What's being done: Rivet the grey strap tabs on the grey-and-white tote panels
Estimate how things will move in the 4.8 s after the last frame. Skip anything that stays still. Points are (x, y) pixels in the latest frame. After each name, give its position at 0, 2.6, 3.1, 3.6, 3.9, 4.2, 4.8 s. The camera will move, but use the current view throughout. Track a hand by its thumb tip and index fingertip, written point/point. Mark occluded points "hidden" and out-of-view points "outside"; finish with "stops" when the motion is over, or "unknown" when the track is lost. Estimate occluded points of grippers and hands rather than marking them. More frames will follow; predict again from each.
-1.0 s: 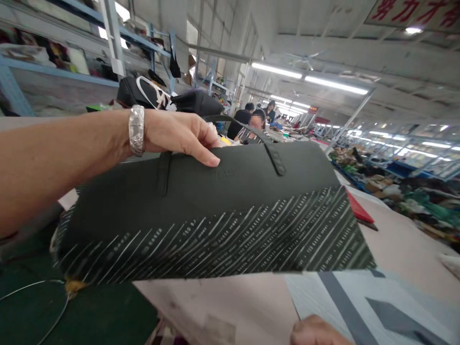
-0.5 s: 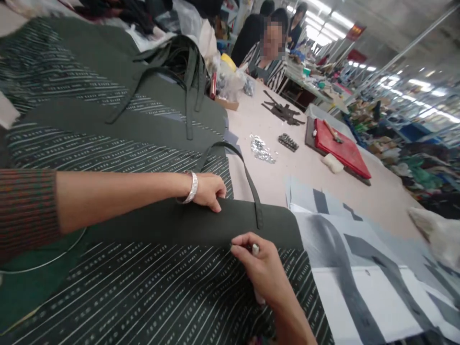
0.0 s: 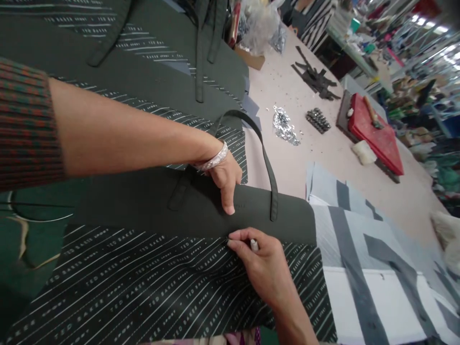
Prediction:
green tote panel with grey-and-white back: (183, 254) hidden hidden (199, 179) (193, 182) (196, 178) (196, 179)
white tape-wrapped hand tool: (254, 246) hidden hidden (283, 173) (248, 188) (245, 191) (235, 189)
small silver backing washer: hidden hidden (282, 130) (255, 147) (226, 186) (223, 188) hidden
right hand: (232, 240)/(228, 242) (275, 134)/(278, 134) (281, 129)/(282, 137) (258, 145)/(257, 156) (234, 185)/(228, 193) (230, 186)/(225, 195) (226, 186)/(226, 194)

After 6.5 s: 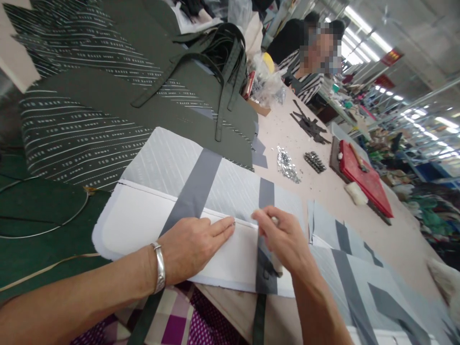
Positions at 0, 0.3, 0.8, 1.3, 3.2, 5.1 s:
white tape-wrapped hand tool: (276, 251) (267, 224) (260, 222) (261, 224) (217, 219) hidden
left hand: (214, 238)/(233, 230) (215, 238)/(234, 230) (217, 239)/(234, 230) (220, 239)/(234, 229) (217, 242)/(222, 240) unknown
right hand: (257, 212)/(258, 226) (308, 199)/(302, 206) (292, 199)/(289, 206) (288, 202)/(289, 207) (195, 200)/(190, 213) unknown

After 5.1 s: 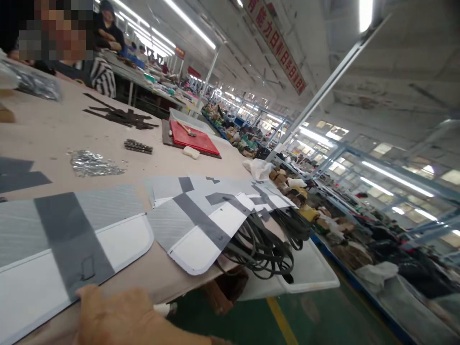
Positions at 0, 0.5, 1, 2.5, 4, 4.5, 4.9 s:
green tote panel with grey-and-white back: hidden (173, 211) (221, 196) stops
small silver backing washer: hidden (204, 193) hidden hidden hidden hidden (214, 199)

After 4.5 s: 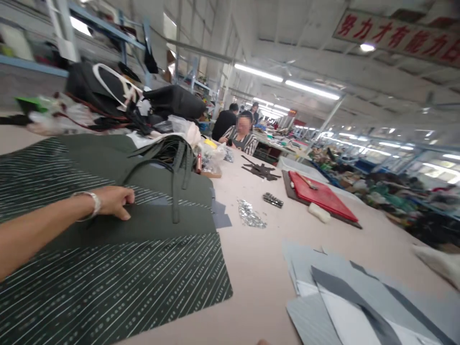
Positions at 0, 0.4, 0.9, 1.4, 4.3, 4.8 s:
green tote panel with grey-and-white back: (128, 279) (148, 284) outside outside hidden hidden

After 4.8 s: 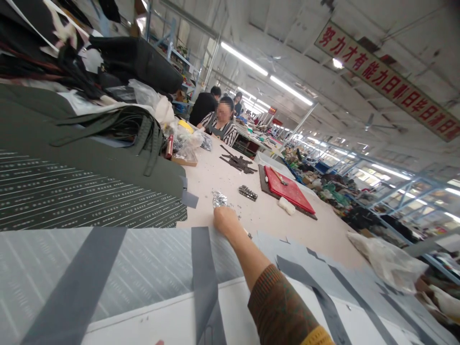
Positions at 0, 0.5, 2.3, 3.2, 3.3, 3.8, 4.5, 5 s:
green tote panel with grey-and-white back: hidden hidden outside (113, 335) (104, 322) (96, 331) (106, 321) (105, 321)
white tape-wrapped hand tool: (248, 234) (230, 274) outside (190, 328) (184, 305) (179, 299) (151, 319) (160, 314)
small silver backing washer: hidden (198, 248) (150, 318) (144, 320) (144, 320) (147, 320) (140, 327) (142, 327)
right hand: (211, 221)/(215, 217) (198, 248)/(196, 243) (157, 317)/(151, 322) (217, 260)/(212, 273) (217, 254)/(212, 267) (209, 250)/(204, 260) (175, 270)/(163, 287) (183, 266)/(172, 283)

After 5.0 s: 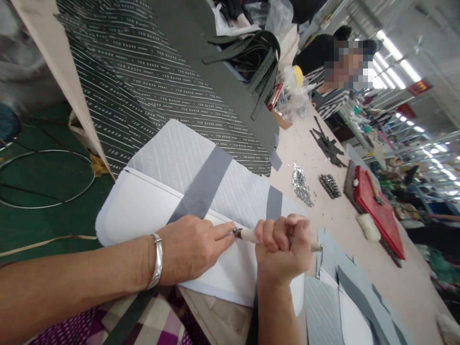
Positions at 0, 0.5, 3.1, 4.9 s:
green tote panel with grey-and-white back: (205, 209) (206, 208) outside outside
white tape-wrapped hand tool: (272, 239) (243, 220) outside hidden
left hand: (220, 248)/(232, 239) (217, 250)/(221, 244) (259, 293)/(268, 281) (237, 94)/(236, 80)
right hand: (303, 217)/(289, 224) (235, 188)/(224, 203) outside unknown

